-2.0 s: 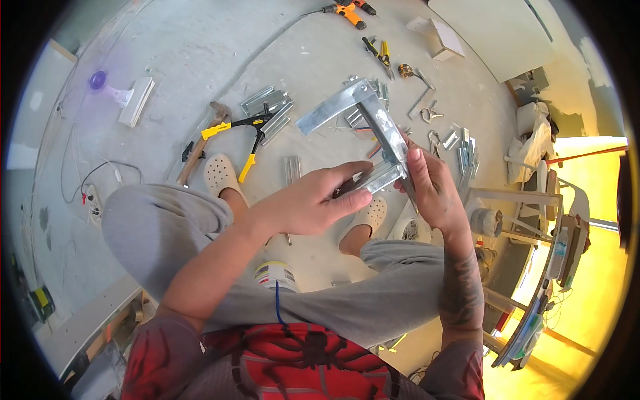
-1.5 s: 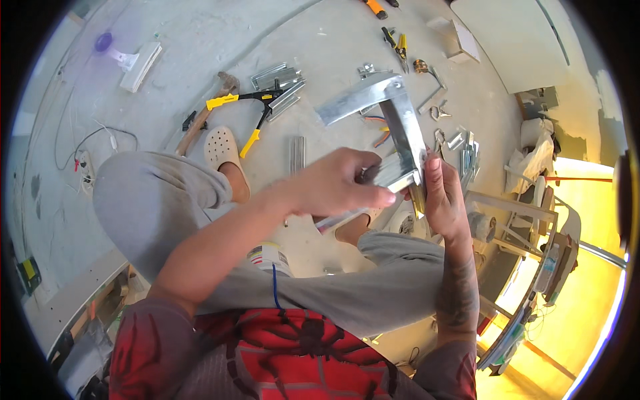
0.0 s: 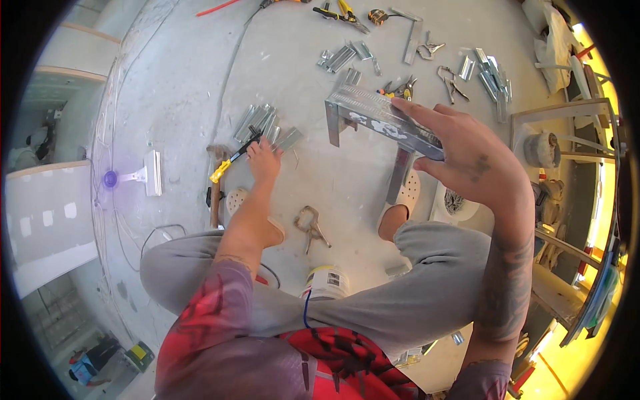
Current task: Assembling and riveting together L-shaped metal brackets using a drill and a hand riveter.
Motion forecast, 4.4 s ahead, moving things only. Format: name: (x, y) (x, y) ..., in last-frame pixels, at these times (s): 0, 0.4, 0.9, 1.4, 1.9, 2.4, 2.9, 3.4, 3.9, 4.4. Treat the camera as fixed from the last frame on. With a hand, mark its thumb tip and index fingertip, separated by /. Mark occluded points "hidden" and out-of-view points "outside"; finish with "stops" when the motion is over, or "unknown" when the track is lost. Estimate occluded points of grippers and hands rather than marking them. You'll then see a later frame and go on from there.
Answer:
L-shaped metal bracket: (378, 116) (379, 112) (373, 103) (386, 72) (443, 78) (489, 141) (480, 149) (499, 157) (529, 211) (524, 206)
short metal channel piece: (399, 175) (399, 172) (394, 162) (385, 143) (459, 186) (496, 195) (495, 201) (502, 232) (486, 256) (481, 254)
metal locking C-clamp pliers: (312, 226) (312, 226) (312, 226) (311, 221) (317, 335) stops
left hand: (277, 151)/(262, 136) (263, 172)/(252, 168) (307, 174)/(303, 161) (331, 227)/(300, 219) (430, 180)/(429, 138) (499, 194)/(501, 176) (498, 203)/(506, 191) (492, 226)/(488, 199) (501, 204)/(545, 202) (488, 192)/(541, 190)
right hand: (426, 160)/(402, 96) (433, 154)/(406, 94) (432, 148)/(406, 84) (440, 127)/(418, 68) (522, 144)/(473, 66) (539, 217)/(521, 131) (526, 214)/(518, 135) (547, 229)/(535, 151) (514, 253)/(548, 170) (511, 240)/(541, 169)

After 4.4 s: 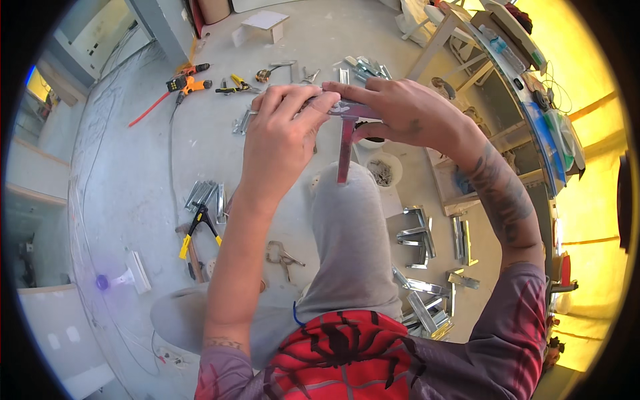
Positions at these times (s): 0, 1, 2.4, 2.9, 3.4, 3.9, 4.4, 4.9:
L-shaped metal bracket: (340, 107) (292, 107) (296, 104) (322, 99) (311, 96) (316, 99) (314, 95) (323, 92)
short metal channel piece: (345, 150) (348, 125) (337, 148) (358, 145) (349, 142) (352, 146) stops
metal locking C-clamp pliers: (283, 259) hidden (284, 259) (290, 238) (338, 195) (369, 158) (367, 140) (373, 134)
left hand: (316, 117)/(333, 91) (360, 131)/(346, 111) (299, 255)/(277, 265) (289, 233)/(296, 239) (321, 210)/(361, 190) (360, 171)/(392, 152) (366, 160)/(389, 140) (373, 146)/(399, 147)
right hand: (358, 131)/(334, 85) (355, 125)/(314, 85) (380, 112)/(320, 91) (400, 114)/(344, 89) (396, 108)/(334, 81) (399, 117)/(339, 86) (400, 112)/(335, 82) (400, 102)/(339, 76)

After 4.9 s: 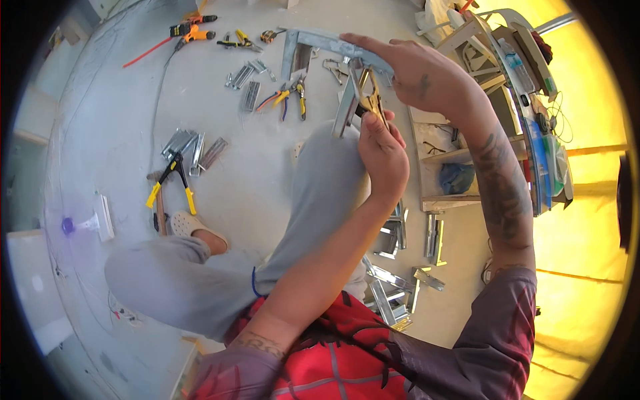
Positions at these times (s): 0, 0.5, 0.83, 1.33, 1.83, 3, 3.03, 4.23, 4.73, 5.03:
L-shaped metal bracket: (328, 44) (324, 44) (163, 39) (171, 133) (240, 173) (233, 169) stops
short metal channel piece: (345, 107) (342, 108) (215, 87) (207, 151) (261, 164) (243, 163) stops
metal locking C-clamp pliers: (370, 98) (370, 84) (261, 62) (217, 138) (254, 158) (253, 144) stops
red corded drill: hidden hidden hidden hidden hidden (149, 177) (155, 173) (206, 145) stops
left hand: (367, 109)/(393, 119) (369, 108)/(389, 125) (277, 71)/(284, 71) (268, 160)/(245, 148) (202, 305)/(199, 308) (136, 193)/(136, 176) (148, 186)/(147, 168) (206, 152)/(203, 145) (210, 148)/(203, 145) (209, 146)/(202, 145)
right hand: (405, 72)/(349, 32) (408, 69)/(350, 26) outside (209, 137)/(220, 127) (253, 157)/(256, 154) (253, 165)/(252, 156) (253, 166)/(252, 158) stops

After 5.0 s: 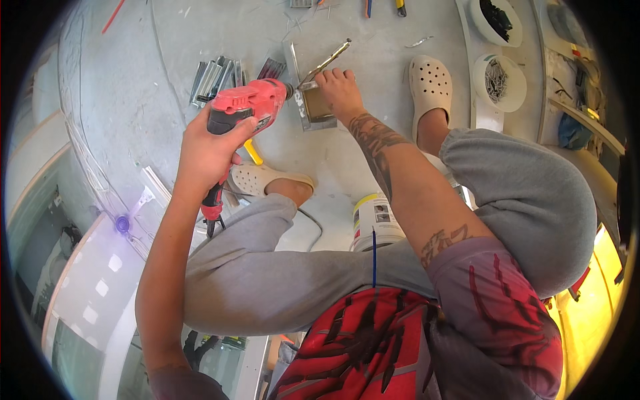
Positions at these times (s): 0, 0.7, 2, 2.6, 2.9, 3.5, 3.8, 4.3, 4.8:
L-shaped metal bracket: (301, 100) (301, 100) (300, 101) (300, 100) (301, 100) (313, 98) stops
short metal channel piece: (311, 86) (312, 84) (310, 85) (310, 85) (311, 84) (325, 82) (338, 79) stops
red corded drill: (245, 107) (245, 111) (248, 115) (251, 116) (236, 117) hidden hidden hidden hidden
left hand: (254, 116)/(240, 107) (252, 123)/(240, 113) (259, 131)/(244, 118) (260, 136)/(249, 107) (236, 140)/(235, 117) (235, 288)/(215, 277) (314, 263)/(298, 261) (322, 251)/(307, 247) (215, 222)/(208, 209)
right hand: (328, 88)/(321, 79) (330, 90)/(321, 78) (326, 84)/(322, 78) (329, 84)/(323, 77) (329, 83)/(322, 77) (340, 79)/(332, 66) (357, 73)/(351, 49) (438, 20)/(434, 7) (525, 69)/(526, 67)

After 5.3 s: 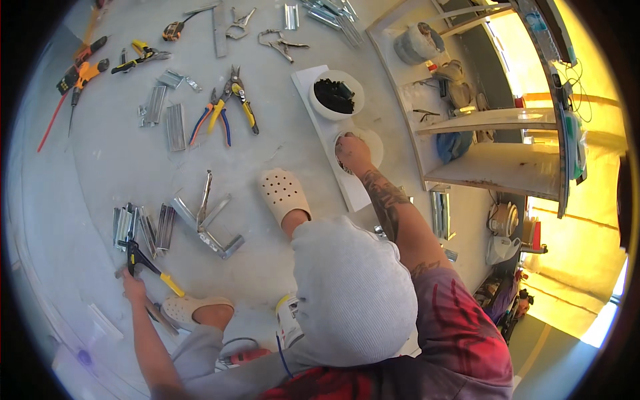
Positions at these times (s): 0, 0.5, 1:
black hand riveter with yellow handles: (138, 260) (121, 272) outside
small metal rivet: hidden (348, 136) (70, 301)
left hand: (135, 279)/(125, 266) (116, 287)/(108, 281) (163, 370)/(133, 360)
right hand: (336, 148)/(336, 144) (347, 135)/(350, 131) (83, 313)/(80, 281)

